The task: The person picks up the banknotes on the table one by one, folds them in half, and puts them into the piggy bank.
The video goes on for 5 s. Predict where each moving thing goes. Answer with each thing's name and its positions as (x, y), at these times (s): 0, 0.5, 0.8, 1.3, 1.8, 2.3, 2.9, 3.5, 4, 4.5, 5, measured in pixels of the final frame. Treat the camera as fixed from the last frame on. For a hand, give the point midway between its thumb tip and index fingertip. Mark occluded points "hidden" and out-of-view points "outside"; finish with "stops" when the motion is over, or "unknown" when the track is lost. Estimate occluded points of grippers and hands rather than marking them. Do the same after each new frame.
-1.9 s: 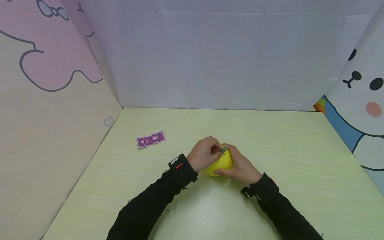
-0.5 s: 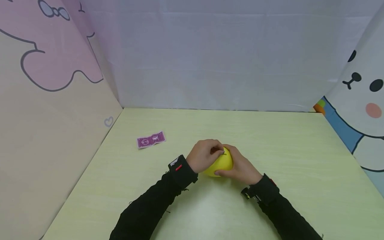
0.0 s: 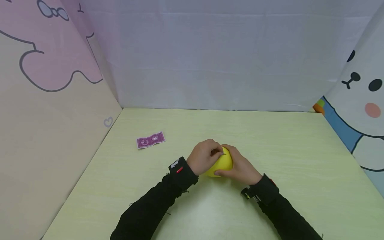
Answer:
left hand: (222, 154) (221, 155) (221, 155) (221, 155) (219, 156) (221, 155) (220, 155) (203, 140) (173, 127) (152, 127) (141, 131)

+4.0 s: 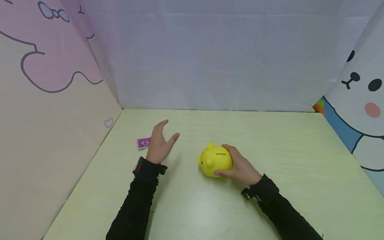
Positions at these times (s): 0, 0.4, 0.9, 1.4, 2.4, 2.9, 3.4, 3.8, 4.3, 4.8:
purple banknote: (145, 143) (145, 143) (145, 143) (151, 140) (153, 140) (152, 142) (153, 142) (155, 140) (162, 136) (175, 131)
left hand: (173, 127) (153, 127) (141, 131) (140, 134) (141, 140) (139, 139) (139, 140) (142, 139) (150, 135) (164, 131)

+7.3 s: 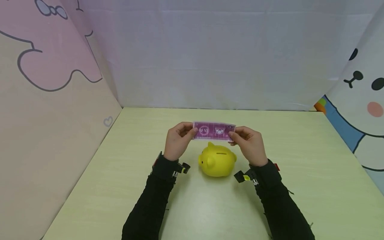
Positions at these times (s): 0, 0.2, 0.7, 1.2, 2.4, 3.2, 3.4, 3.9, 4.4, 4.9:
left hand: (196, 128) (195, 126) (200, 130) (208, 133) stops
right hand: (230, 134) (231, 133) (229, 134) (226, 134) stops

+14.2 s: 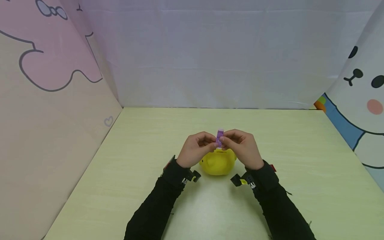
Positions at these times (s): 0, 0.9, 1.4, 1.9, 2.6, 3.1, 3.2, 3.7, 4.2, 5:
purple banknote: (220, 138) (224, 137) (226, 139) (225, 143) (225, 146) (224, 146) (224, 147) stops
left hand: (217, 143) (214, 141) (214, 145) (215, 150) stops
right hand: (220, 138) (224, 137) (227, 141) (227, 144) (225, 147) stops

